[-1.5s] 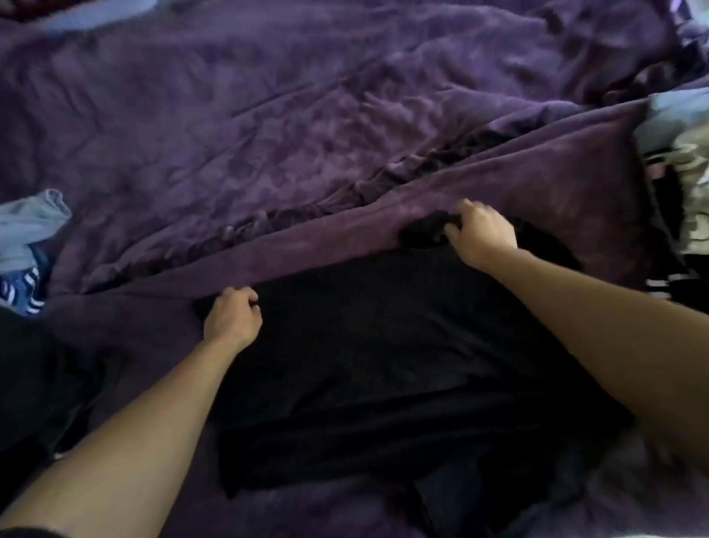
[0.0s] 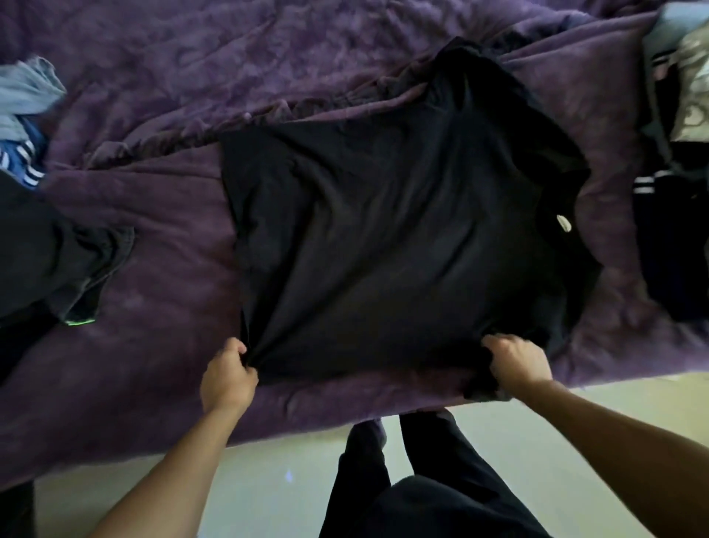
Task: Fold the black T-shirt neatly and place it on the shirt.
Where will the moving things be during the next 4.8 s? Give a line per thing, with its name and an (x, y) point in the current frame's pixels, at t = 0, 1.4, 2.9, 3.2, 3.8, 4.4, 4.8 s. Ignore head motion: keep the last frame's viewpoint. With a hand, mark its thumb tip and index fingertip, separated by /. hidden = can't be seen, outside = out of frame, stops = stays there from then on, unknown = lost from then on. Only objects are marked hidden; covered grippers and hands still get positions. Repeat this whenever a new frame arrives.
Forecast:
black T-shirt: (404, 233) (394, 247) (391, 163) (431, 162) (416, 158) (396, 177) (398, 179)
left hand: (247, 369)/(243, 351) (293, 372)/(298, 361) (424, 142)/(434, 119) (422, 106)/(412, 78) (403, 145)/(403, 129) (439, 192)/(457, 172) (456, 212)/(468, 197)
right hand: (495, 361)/(482, 348) (522, 310)/(504, 316) (519, 131)/(516, 107) (580, 130)/(580, 131) (475, 36)/(488, 35) (559, 145)/(546, 125) (549, 137)/(558, 133)

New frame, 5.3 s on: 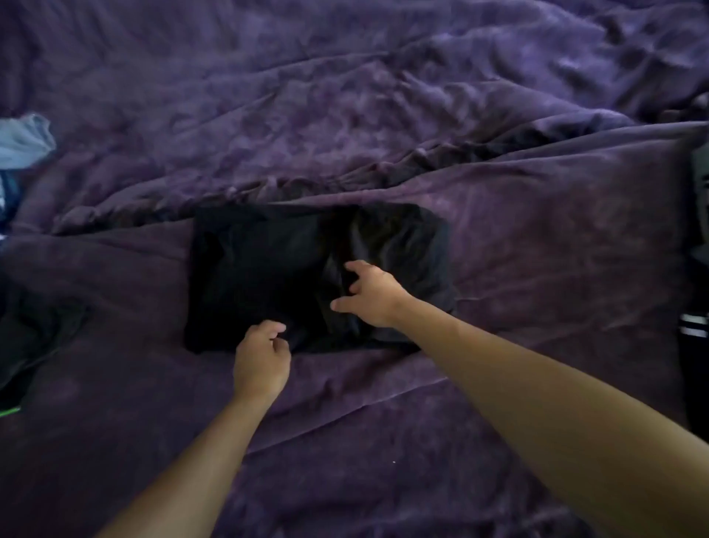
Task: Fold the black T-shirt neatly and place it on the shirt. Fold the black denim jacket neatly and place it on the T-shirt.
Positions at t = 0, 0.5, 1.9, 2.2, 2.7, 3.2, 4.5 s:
black T-shirt: (316, 277) (331, 268) (269, 287) (266, 304) (554, 456) outside outside
left hand: (275, 338)/(284, 324) (355, 311)/(355, 282) (238, 249)/(211, 189) (215, 301)/(212, 272) (530, 497)/(526, 436) unknown
right hand: (332, 304)/(345, 266) (422, 268)/(434, 266) (277, 247)/(303, 230) (308, 302)/(317, 291) outside unknown

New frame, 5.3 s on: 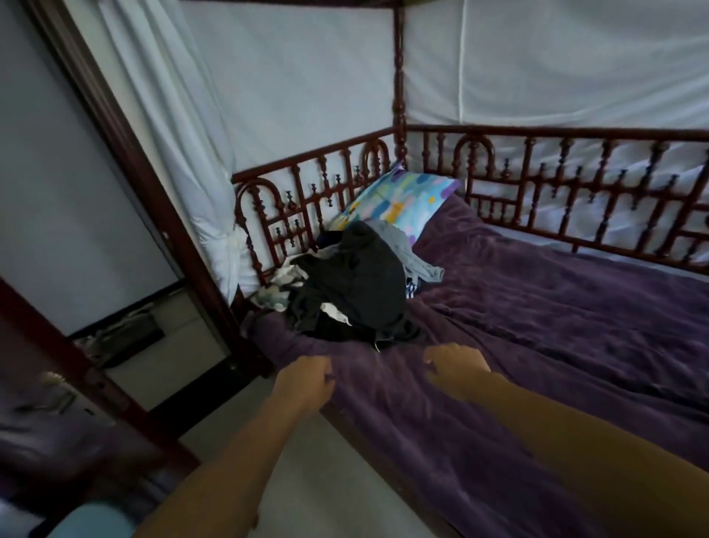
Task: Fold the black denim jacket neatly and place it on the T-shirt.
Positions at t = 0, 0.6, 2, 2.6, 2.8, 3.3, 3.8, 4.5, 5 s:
black denim jacket: (360, 280) (360, 280) (364, 261) (335, 239) (321, 246) (312, 224) (303, 203) (294, 195) (283, 192)
left hand: (334, 375)/(331, 368) (318, 320)/(316, 318) (363, 285)/(371, 283) (321, 150)/(310, 164) (310, 143)/(307, 162) (297, 193)/(300, 175) (306, 122)/(310, 124) (282, 112)/(285, 124) (275, 163)/(291, 146)
right hand: (426, 369)/(425, 360) (390, 325)/(392, 323) (394, 279)/(391, 280) (365, 168)/(365, 177) (349, 242)/(352, 242) (337, 150)/(337, 155) (314, 175)/(331, 170) (333, 167)/(328, 170) (328, 139)/(341, 145)

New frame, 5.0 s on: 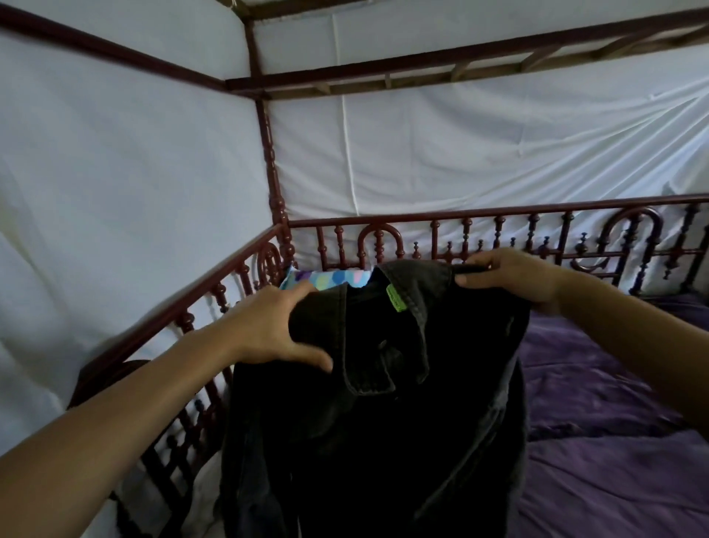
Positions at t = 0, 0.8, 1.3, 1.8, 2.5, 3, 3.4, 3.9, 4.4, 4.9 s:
black denim jacket: (382, 427) (575, 436) outside outside outside outside outside outside (693, 524) outside
left hand: (329, 362)/(323, 308) (505, 263)/(493, 261) outside outside outside (593, 491)/(566, 456) (587, 391)/(587, 393) (556, 469)/(525, 452) (526, 408)/(515, 397) outside
right hand: (456, 287)/(452, 288) outside outside outside outside (708, 475)/(696, 456) outside (701, 476)/(691, 451) (705, 455)/(702, 444) outside

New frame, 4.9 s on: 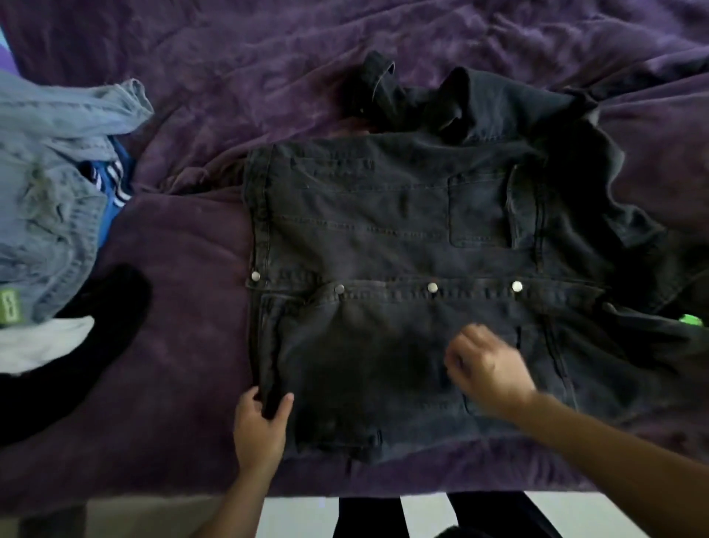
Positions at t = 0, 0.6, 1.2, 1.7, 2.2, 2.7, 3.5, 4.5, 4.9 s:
black denim jacket: (438, 283) (432, 310) (423, 297) (470, 331) (440, 296) (445, 292) (441, 296) (437, 299) (435, 313)
left hand: (290, 394)/(261, 392) (213, 417)/(194, 400) (384, 449)/(374, 406) (312, 417)/(336, 419) (422, 448)/(422, 385) (418, 431)/(418, 423) (389, 362)/(350, 332) (336, 421)/(331, 370) (304, 443)/(317, 436)
right hand: (452, 364)/(455, 356) (421, 433)/(415, 405) (586, 385)/(599, 395) outside (626, 396)/(681, 352) outside/(695, 419) (640, 427)/(616, 414) (525, 418)/(520, 361) (550, 476)/(529, 431)

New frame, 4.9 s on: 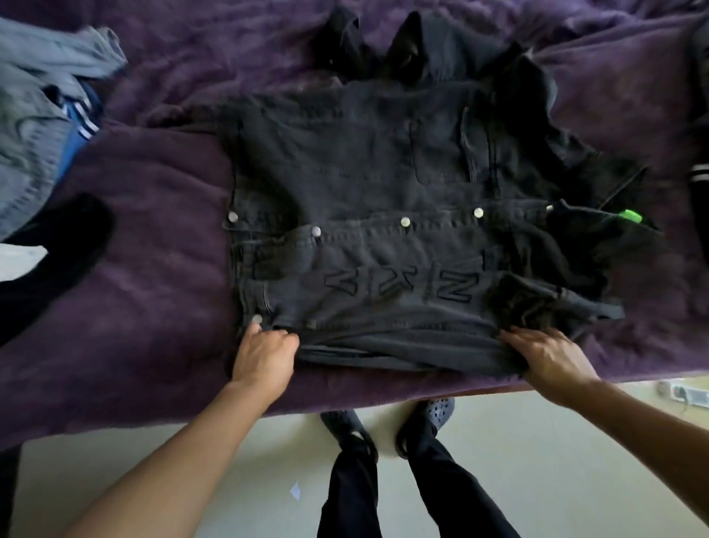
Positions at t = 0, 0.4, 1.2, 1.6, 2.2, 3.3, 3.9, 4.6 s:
black denim jacket: (404, 222) (399, 189) (397, 180) (397, 180) (424, 168) (426, 153) (405, 154) (393, 177)
left hand: (277, 348)/(291, 346) (237, 272)/(252, 274) (300, 102)/(295, 83) (311, 124)/(294, 110) (366, 44)/(358, 49) (321, 24)/(326, 16) (303, 141)/(302, 118) (449, 167)/(481, 127)
right hand: (519, 362)/(497, 327) (544, 247)/(537, 244) (436, 91)/(432, 67) (429, 106)/(432, 99) (494, 39)/(481, 73) (493, 158)/(485, 147) (392, 176)/(389, 144) (609, 165)/(623, 213)

